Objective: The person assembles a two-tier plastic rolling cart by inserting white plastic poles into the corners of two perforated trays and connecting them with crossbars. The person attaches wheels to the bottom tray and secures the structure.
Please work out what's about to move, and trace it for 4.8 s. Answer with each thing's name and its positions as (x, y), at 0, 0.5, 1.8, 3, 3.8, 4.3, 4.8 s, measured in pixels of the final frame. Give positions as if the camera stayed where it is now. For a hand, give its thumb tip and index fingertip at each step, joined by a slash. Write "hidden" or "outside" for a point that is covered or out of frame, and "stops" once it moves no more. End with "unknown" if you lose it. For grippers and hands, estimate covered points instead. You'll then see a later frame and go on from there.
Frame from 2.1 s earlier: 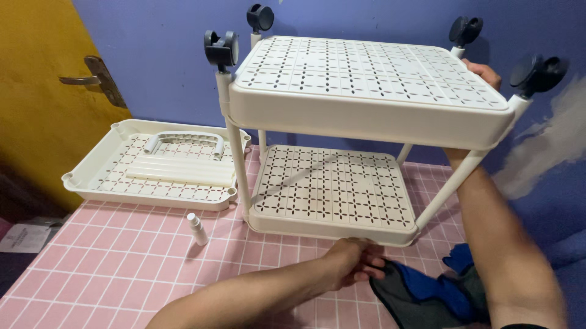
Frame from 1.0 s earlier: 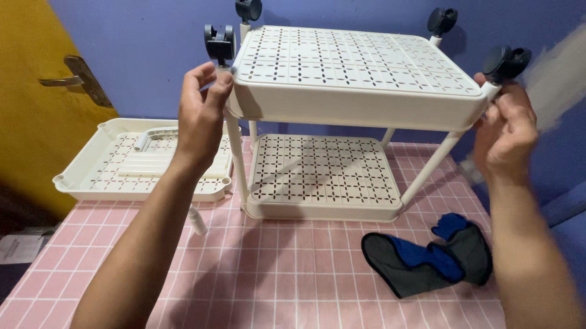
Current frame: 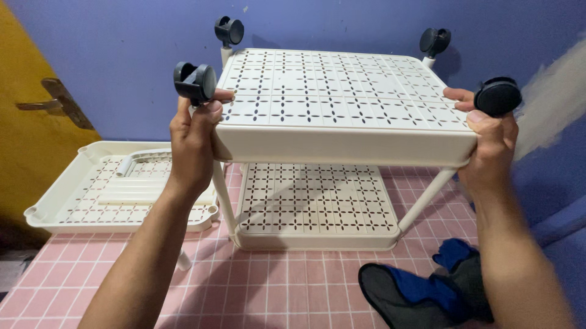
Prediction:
white two-tier cart with black wheels: (333, 155) (334, 154) (335, 154) (351, 162) (337, 197) (348, 207) (340, 211)
left hand: (215, 105)/(225, 96) (211, 111)/(223, 105) (220, 106)/(226, 89) (243, 133)/(244, 120) (255, 244)/(253, 230) (293, 290)/(289, 265) (218, 201)/(231, 166)
right hand: (475, 120)/(461, 110) (481, 125)/(468, 108) (479, 124)/(478, 95) (443, 168)/(449, 165) (405, 122)/(404, 113) (421, 116)/(420, 104) (456, 128)/(453, 108)

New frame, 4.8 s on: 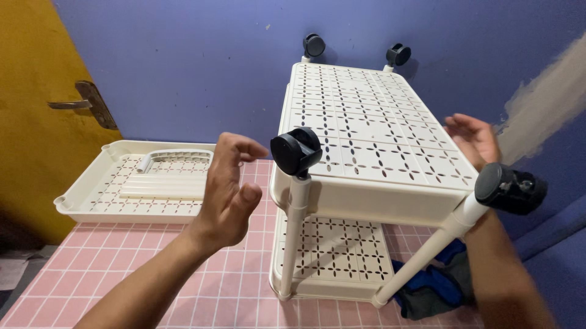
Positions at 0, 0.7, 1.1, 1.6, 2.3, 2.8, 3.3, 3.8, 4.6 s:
white two-tier cart with black wheels: (357, 199) (363, 199) (365, 197) (370, 192) (363, 195) (384, 202) (366, 197) (369, 180) (340, 160)
left hand: (254, 184)/(258, 157) (324, 174)/(306, 158) (324, 178)/(316, 158) (316, 179)/(311, 152) (313, 188)/(305, 153) (268, 170)/(301, 121) (288, 78)/(293, 101) (280, 89)/(282, 102) (280, 143)/(278, 138)
right hand: (457, 134)/(456, 116) (458, 190)/(460, 182) (458, 189)/(456, 174) (456, 188)/(450, 162) (453, 196)/(450, 175) (453, 220)/(496, 173) (448, 229)/(480, 199) (498, 177)/(509, 155) (434, 91)/(426, 89)

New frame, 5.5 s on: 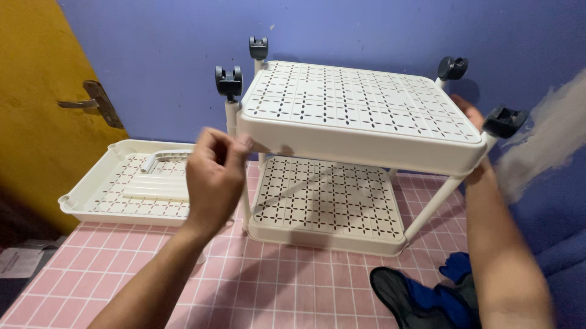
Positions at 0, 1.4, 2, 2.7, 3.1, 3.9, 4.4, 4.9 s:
white two-tier cart with black wheels: (346, 157) (346, 155) (345, 154) (349, 154) (344, 156) (369, 147) (400, 138) (392, 130)
left hand: (246, 142)/(239, 151) (239, 107)/(247, 94) (234, 106)/(240, 91) (219, 115)/(236, 101) (235, 187)/(246, 179) (261, 197)/(266, 194) (277, 134)/(270, 126) (320, 67)/(293, 54)
right hand: (451, 101)/(446, 97) (487, 138)/(486, 123) (489, 138)/(493, 125) (496, 138)/(500, 123) (491, 136)/(492, 130) (551, 149)/outside (567, 185)/(576, 187) (490, 212)/(476, 209)

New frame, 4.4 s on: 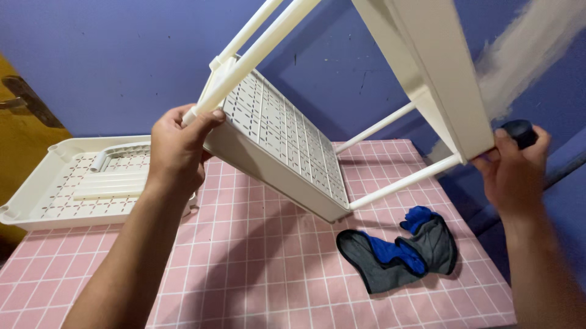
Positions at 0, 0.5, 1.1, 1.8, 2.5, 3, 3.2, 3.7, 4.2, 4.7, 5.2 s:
white two-tier cart with black wheels: (343, 105) (328, 99) (342, 107) (325, 125) (328, 125) (338, 121) (337, 114) (346, 113) (347, 116) (340, 114) (340, 114)
left hand: (216, 111)/(212, 105) (246, 33)/(220, 23) (295, 24)/outside (258, 77)/(233, 53) (269, 159)/(258, 147) (269, 149)/(254, 127) (268, 148)/(251, 121) (274, 146)/(260, 123) (270, 156)/(256, 129) (156, 169)/(159, 156) (146, 171)/(152, 163)
right hand: (497, 135)/(505, 136) (437, 170)/(426, 168) (392, 187)/(392, 190) (386, 168)/(391, 167) (380, 149)/(386, 149) (385, 145)/(389, 148) (400, 140)/(399, 143) (436, 138)/(413, 130) (414, 168)/(414, 144) (384, 180)/(402, 168) (222, 220)/(215, 210)

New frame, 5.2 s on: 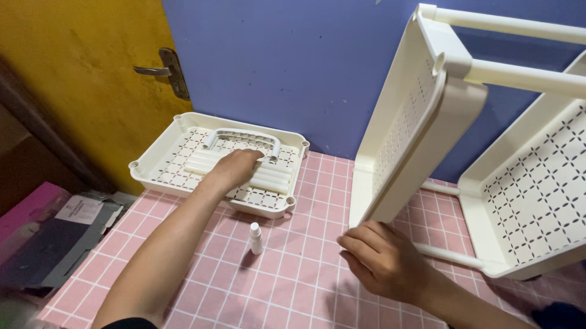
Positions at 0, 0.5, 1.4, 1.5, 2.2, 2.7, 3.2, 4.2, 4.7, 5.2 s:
white two-tier cart with black wheels: (472, 151) (472, 151) (472, 151) (472, 151) (472, 151) (472, 151) (480, 157) outside outside outside
white plastic pole: (244, 162) (228, 167) (246, 177) (263, 196) (357, 291) (370, 279) (370, 279) (370, 279) (370, 279) (379, 264)
left hand: (258, 164)/(262, 157) (255, 171)/(259, 170) (273, 183)/(276, 179) (291, 210)/(293, 198) (376, 305)/(366, 291) (369, 233)/(355, 199) (381, 219)/(393, 205) (497, 259)/(506, 250) (430, 289)/(425, 266) (409, 280)/(404, 264)
right hand: (344, 254)/(341, 242) (289, 212)/(284, 200) (320, 207)/(322, 184) (332, 220)/(334, 197) (410, 313)/(404, 296) (530, 276)/outside (569, 255)/outside outside outside (490, 276)/(485, 256)

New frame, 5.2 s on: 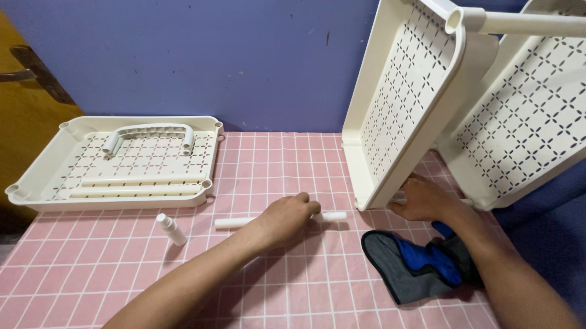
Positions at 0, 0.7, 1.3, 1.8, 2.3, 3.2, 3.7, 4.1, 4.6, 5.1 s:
white two-tier cart with black wheels: (462, 110) (460, 112) (456, 112) (453, 112) (455, 114) (457, 118) (456, 115) (458, 117) stops
white plastic pole: (281, 220) (295, 199) stops
left hand: (318, 228)/(314, 215) (327, 210)/(324, 203) (324, 207)/(327, 197) (329, 211)/(329, 198) (329, 208)/(328, 198) (281, 217)/(264, 187) (278, 199)/(264, 202) (278, 197)/(265, 205) (280, 194)/(261, 216) (278, 190)/(263, 213)
right hand: (388, 206)/(385, 191) (377, 212)/(378, 203) (378, 209)/(380, 202) (378, 207)/(380, 204) (378, 206)/(378, 203) (384, 207)/(380, 208) (381, 206)/(380, 205) stops

